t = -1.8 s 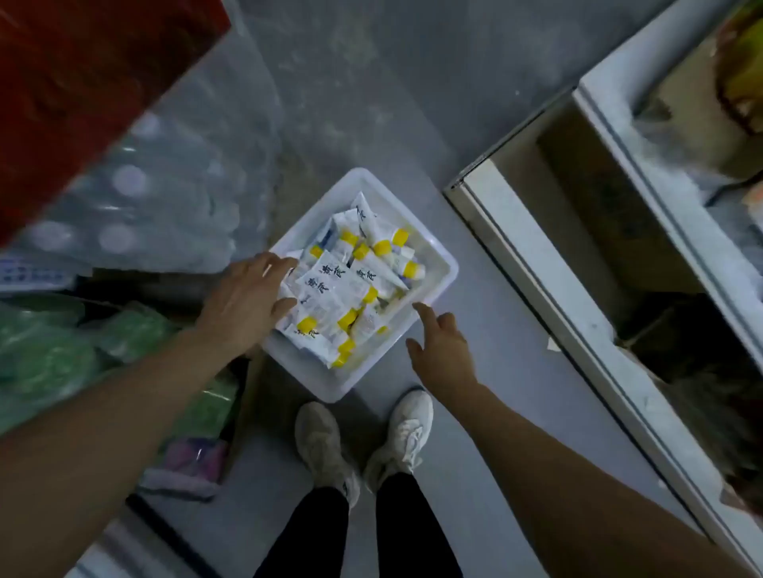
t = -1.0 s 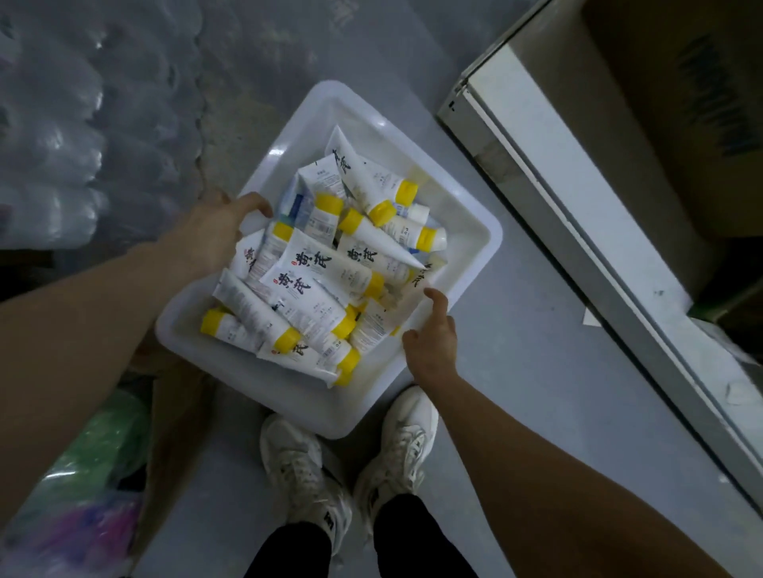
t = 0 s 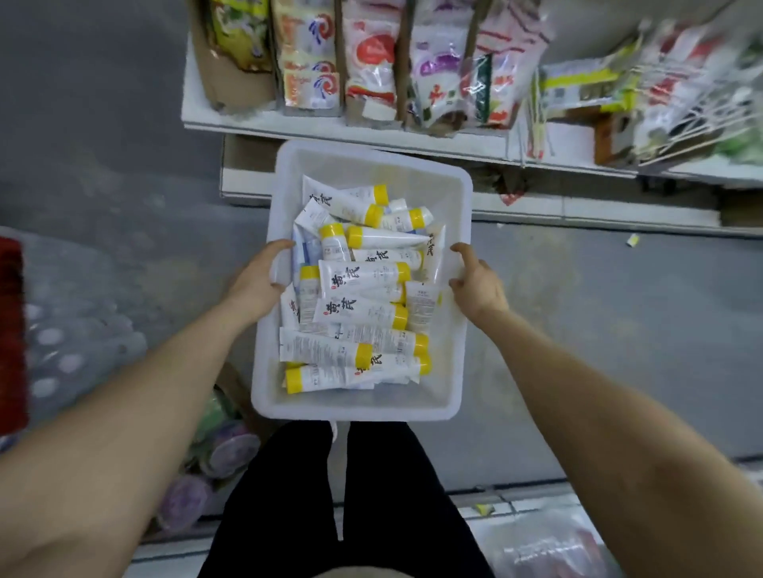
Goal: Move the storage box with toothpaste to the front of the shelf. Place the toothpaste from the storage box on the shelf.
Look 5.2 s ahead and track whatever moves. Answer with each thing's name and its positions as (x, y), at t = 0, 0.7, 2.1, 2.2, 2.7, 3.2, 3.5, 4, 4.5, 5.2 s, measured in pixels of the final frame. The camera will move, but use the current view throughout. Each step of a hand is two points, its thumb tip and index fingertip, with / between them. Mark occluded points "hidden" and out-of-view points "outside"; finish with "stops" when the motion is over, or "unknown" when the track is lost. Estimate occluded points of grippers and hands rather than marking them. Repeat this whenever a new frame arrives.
white plastic storage box: (362, 281) (762, 358) outside outside outside outside outside outside outside outside
left hand: (279, 284)/(294, 242) (682, 282)/(716, 256) outside outside outside outside outside outside outside outside
right hand: (457, 278)/(455, 246) outside outside outside outside outside outside outside outside outside

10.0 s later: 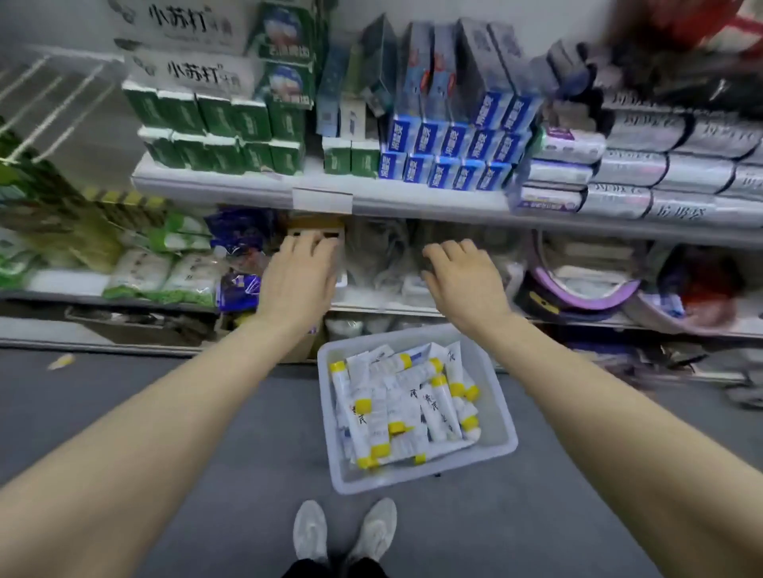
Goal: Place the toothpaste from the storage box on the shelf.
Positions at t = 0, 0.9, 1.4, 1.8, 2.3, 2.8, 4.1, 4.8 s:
white toothpaste tube with yellow cap: hidden (361, 370) (376, 383) (345, 339) (243, 101) outside outside outside
white toothpaste tube with yellow cap: hidden (409, 384) (418, 390) (426, 322) (412, 93) hidden outside outside
left hand: (330, 278)/(332, 245) (370, 389)/(356, 373) (365, 402)/(360, 388) (345, 366)/(327, 345) (276, 119)/(221, 105) unknown
right hand: (429, 276)/(435, 261) (426, 380)/(416, 360) (432, 388)/(426, 372) (430, 339)/(429, 308) (401, 77)/(392, 45) unknown

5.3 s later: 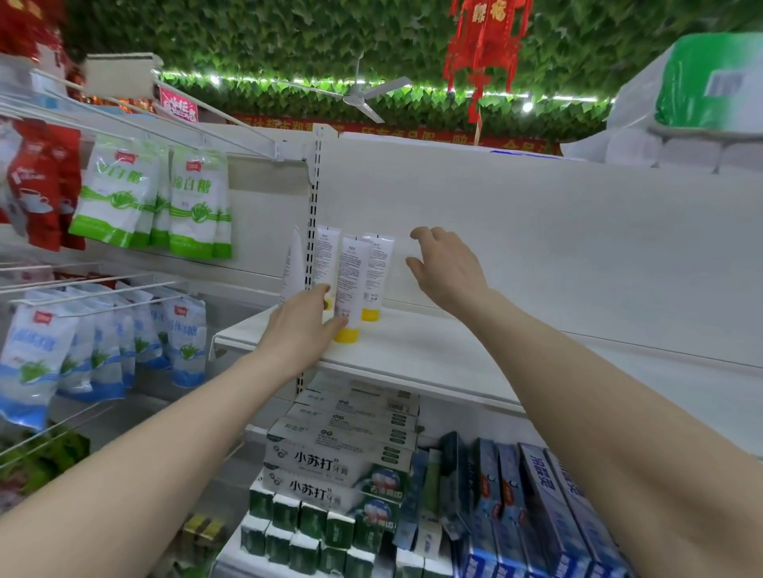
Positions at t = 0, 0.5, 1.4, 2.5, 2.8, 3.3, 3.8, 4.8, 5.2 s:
white toothpaste tube with yellow cap: hidden hidden hidden outside outside outside outside (340, 322) (369, 300)
white toothpaste tube with yellow cap: hidden hidden outside outside outside outside outside (443, 301) (423, 288)
left hand: (347, 317)/(328, 286) (374, 385)/(360, 339) outside outside outside outside outside (358, 310)/(346, 296) (382, 285)/(372, 276)
right hand: (413, 256)/(417, 233) (465, 389)/(464, 353) outside outside outside outside outside (452, 289)/(465, 274) (424, 275)/(433, 242)

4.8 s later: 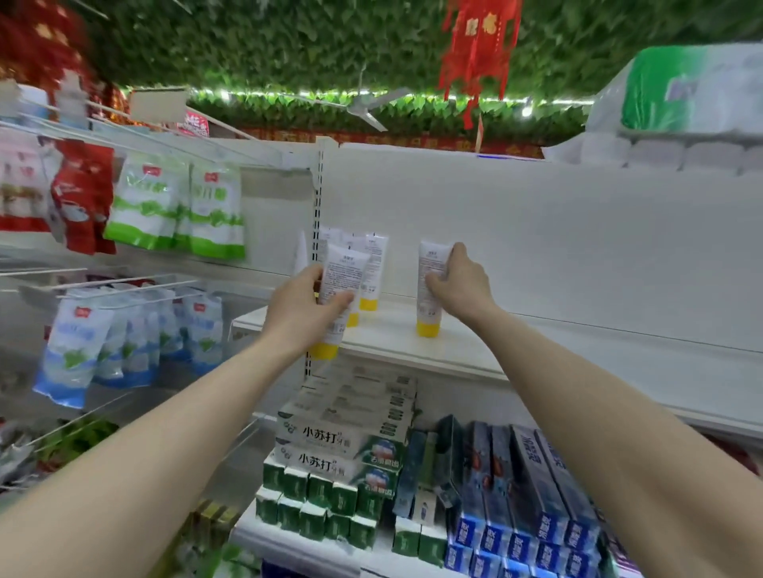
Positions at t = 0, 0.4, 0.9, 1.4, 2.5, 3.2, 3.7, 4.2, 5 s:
white toothpaste tube with yellow cap: (337, 300) (363, 286) (402, 290) stops
white toothpaste tube with yellow cap: (430, 288) (415, 278) stops
left hand: (353, 292)/(343, 281) (374, 272)/(366, 265) (411, 276)/(404, 268) (408, 282)/(402, 270) (409, 520)/(406, 478) outside outside outside outside
right hand: (436, 276)/(448, 263) (415, 267)/(422, 237) (433, 251)/(432, 230) (453, 264)/(448, 245) (516, 506)/(501, 473) outside outside outside outside

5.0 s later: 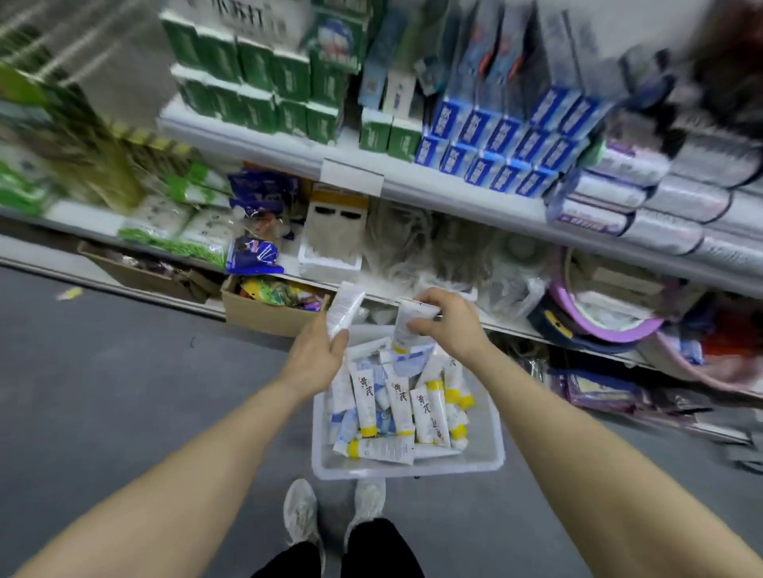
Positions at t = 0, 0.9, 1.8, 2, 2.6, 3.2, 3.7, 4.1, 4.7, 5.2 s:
white toothpaste tube with yellow cap: (341, 316) outside outside outside outside outside outside outside hidden hidden
white toothpaste tube with yellow cap: (411, 327) hidden outside outside hidden hidden hidden hidden hidden hidden

